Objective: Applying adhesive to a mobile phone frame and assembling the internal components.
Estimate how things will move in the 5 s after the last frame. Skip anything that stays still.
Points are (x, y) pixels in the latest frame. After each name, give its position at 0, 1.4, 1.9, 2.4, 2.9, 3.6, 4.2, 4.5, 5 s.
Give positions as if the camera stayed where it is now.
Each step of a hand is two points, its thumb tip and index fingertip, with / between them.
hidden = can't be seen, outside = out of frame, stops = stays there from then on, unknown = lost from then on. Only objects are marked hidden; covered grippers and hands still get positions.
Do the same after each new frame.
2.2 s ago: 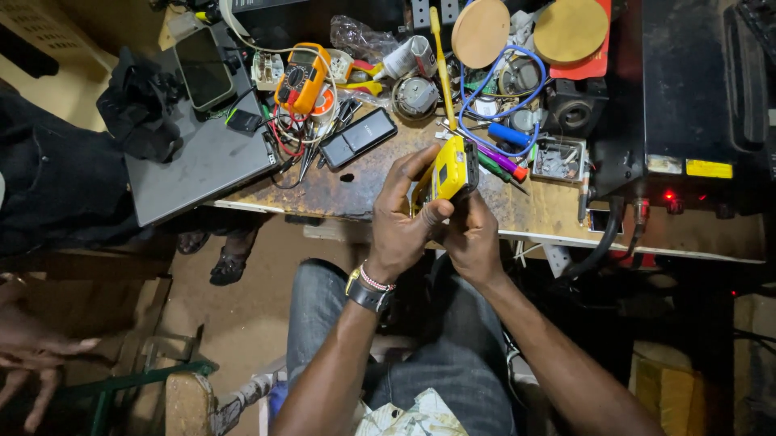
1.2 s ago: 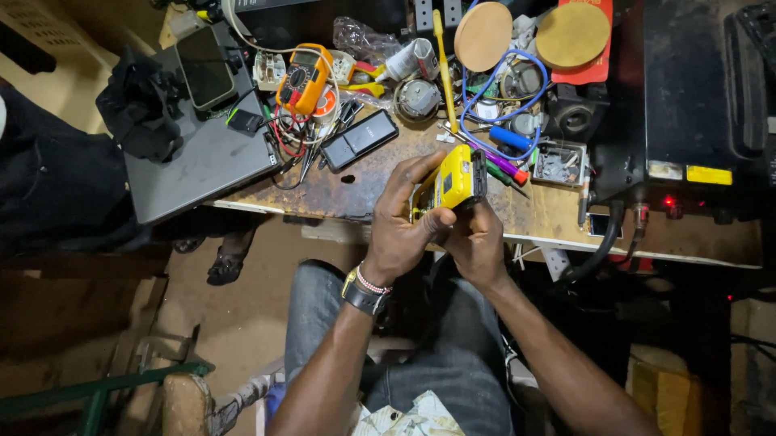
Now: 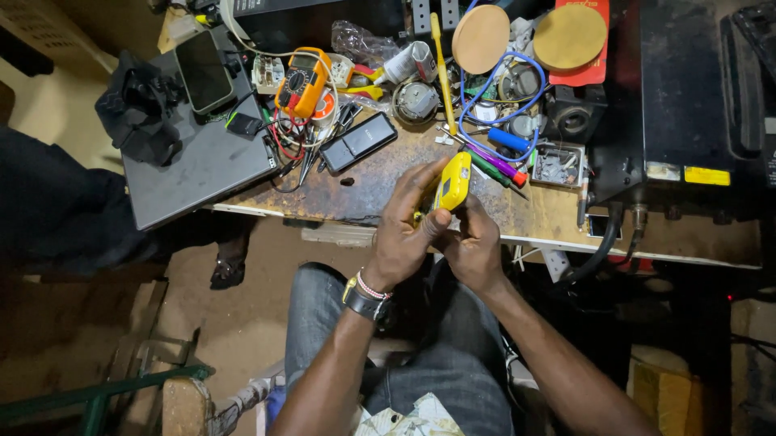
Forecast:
yellow phone body with circuit board: (451, 185) (434, 216) (430, 216) (392, 218) (395, 217) (412, 217) (388, 211) (389, 212) (376, 213)
black phone front cover with keypad: (464, 200) (441, 223) (435, 223) (388, 222) (391, 220) (412, 217) (393, 206) (391, 206) (379, 207)
left hand: (451, 215)/(445, 159) (440, 237)/(445, 225) (440, 238)/(444, 234) (392, 210)/(402, 199) (407, 210)/(407, 202) (376, 202)/(427, 185) (369, 200)/(391, 179) (375, 200)/(381, 193) (352, 198)/(374, 180)
right hand: (437, 217)/(448, 193) (439, 211)/(434, 194) (444, 212)/(442, 189) (405, 240)/(408, 239) (409, 231)/(413, 226) (432, 215)/(424, 226) (397, 250)/(404, 208) (403, 240)/(405, 213) (407, 242)/(394, 212)

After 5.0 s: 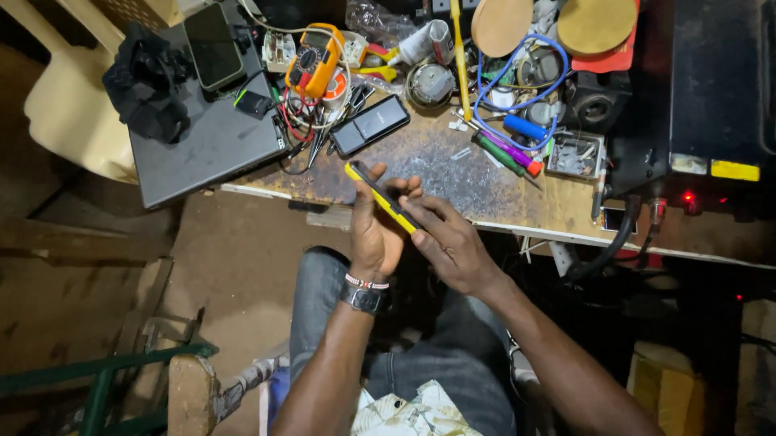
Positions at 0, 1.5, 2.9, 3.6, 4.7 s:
yellow phone body with circuit board: (382, 200) (392, 201) (399, 205) (400, 208) (430, 185)
black phone front cover with keypad: (386, 194) (405, 188) (437, 172) (435, 172) (447, 155)
left hand: (358, 184)/(381, 166) (369, 180)/(396, 158) (364, 183)/(407, 169) (364, 185)/(409, 171) (409, 204)/(413, 195)
right hand: (413, 231)/(400, 200) (413, 226)/(420, 199) (444, 201)/(454, 172) (454, 190)/(453, 183) (443, 194)/(443, 180)

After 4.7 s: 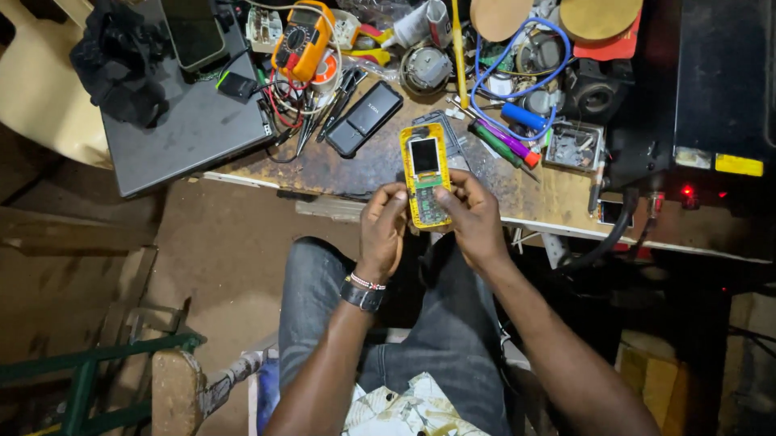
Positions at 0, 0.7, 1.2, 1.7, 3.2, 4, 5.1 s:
yellow phone body with circuit board: (426, 176) (423, 178) (422, 178) (424, 180) (393, 211) (404, 216) (383, 203)
black phone front cover with keypad: (447, 143) (447, 143) (447, 143) (447, 143) (447, 143) (447, 160) (431, 176)
left hand: (404, 196)/(407, 186) (409, 200)/(411, 198) (404, 199)/(407, 199) (406, 203)/(407, 190) (355, 192)/(405, 175) (363, 193)/(418, 178) (338, 184)/(391, 163)
right hand: (439, 185)/(439, 171) (436, 192)/(437, 173) (433, 193)/(434, 172) (434, 192)/(434, 172) (416, 213)/(405, 198) (450, 187)/(468, 151) (458, 186)/(451, 170)

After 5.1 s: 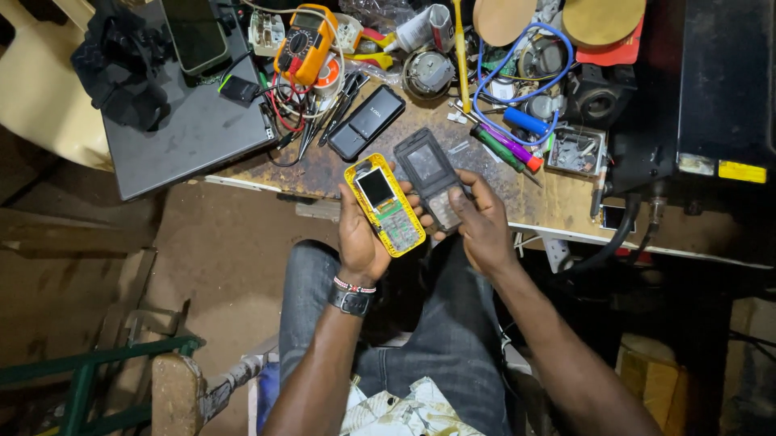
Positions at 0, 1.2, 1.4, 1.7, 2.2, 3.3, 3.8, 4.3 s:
yellow phone body with circuit board: (384, 206) (387, 205) (386, 204) (380, 201) (379, 191) (411, 185) (418, 188) (421, 190)
black phone front cover with keypad: (433, 179) (409, 179) (402, 180) (393, 193) (392, 192) (436, 184) stops
left hand: (339, 186)/(392, 166) (355, 192)/(396, 181) (353, 188)/(392, 175) (367, 194)/(381, 176) (371, 191)/(379, 161) (421, 222)/(398, 152) (425, 231)/(401, 154) (424, 232)/(402, 156)
right hand: (459, 189)/(452, 173) (429, 210)/(418, 180) (420, 220)/(414, 185) (398, 235)/(404, 193) (396, 238)/(404, 198) (411, 231)/(423, 193) (420, 228)/(425, 202) (419, 231)/(424, 199)

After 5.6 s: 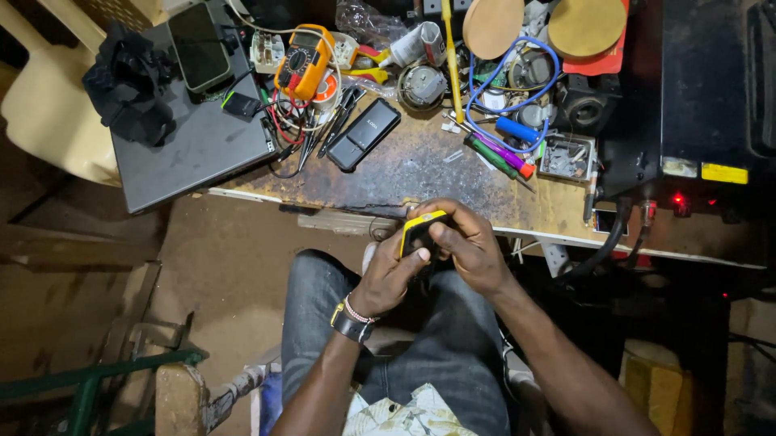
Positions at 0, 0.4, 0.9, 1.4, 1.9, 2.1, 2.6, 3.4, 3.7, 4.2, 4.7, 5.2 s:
yellow phone body with circuit board: (415, 228) (412, 225) (376, 233) (384, 233) (389, 237) (392, 238) (376, 217) (377, 220) (388, 219) (397, 224) (405, 228) (386, 216)
black phone front cover with keypad: (421, 236) (413, 236) (372, 238) (381, 238) (385, 245) (389, 243) (376, 217) (378, 209) (388, 209) (398, 216) (405, 221) (386, 209)
left hand: (426, 243)/(439, 230) (431, 242)/(428, 244) (385, 229)/(390, 217) (390, 227)/(397, 215) (391, 225)/(390, 214) (373, 215)/(390, 208) (324, 189)/(361, 164) (321, 195)/(338, 180) (333, 200)/(349, 186) (370, 224)/(367, 203) (382, 223)/(379, 210) (354, 209)/(352, 202)
right hand: (430, 222)/(418, 211) (422, 224)/(417, 205) (397, 247)/(403, 240) (404, 245)/(412, 243) (400, 244)/(406, 245) (406, 240)/(408, 240) (418, 228)/(407, 229) (384, 263)/(397, 201) (398, 235)/(402, 205) (407, 235)/(410, 207) (404, 239)/(412, 206) (418, 227)/(417, 203)

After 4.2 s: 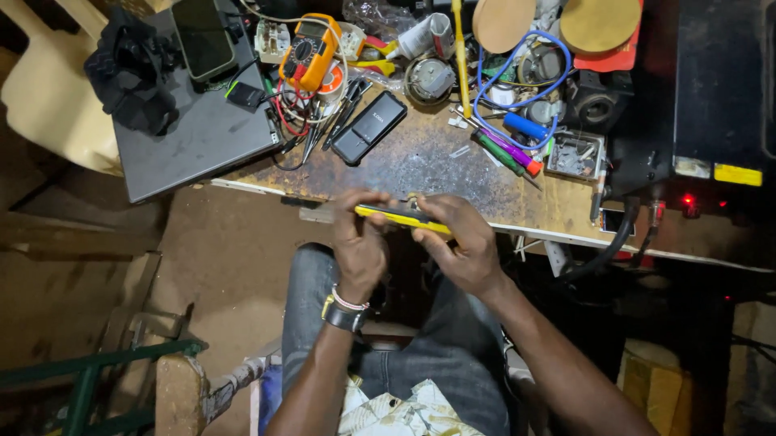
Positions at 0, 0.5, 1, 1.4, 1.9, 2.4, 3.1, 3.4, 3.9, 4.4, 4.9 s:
yellow phone body with circuit board: (403, 219) (411, 223) (392, 211) (393, 204) (403, 224) (408, 238) (429, 201) (422, 196) (413, 197) (304, 177) (302, 162)
black phone front cover with keypad: (404, 211) (411, 216) (392, 203) (394, 197) (404, 214) (407, 227) hidden hidden hidden hidden hidden
left hand: (376, 218)/(372, 197) (387, 217)/(384, 205) (359, 203)/(357, 196) (349, 194)/(354, 190) (364, 201)/(378, 197) (381, 203)/(396, 199) (386, 204)/(397, 199) (384, 197)/(388, 188) (373, 196)/(380, 178) (296, 169)/(312, 164) (298, 160)/(322, 162)
right hand: (413, 230)/(417, 201) (410, 235)/(418, 201) (425, 222)/(423, 198) (427, 211)/(428, 188) (412, 241)/(418, 213) (401, 262)/(418, 219) (460, 197)/(472, 205) (468, 182)/(466, 195) (456, 193)/(452, 182) (425, 213)/(423, 206) (422, 190)/(425, 182)

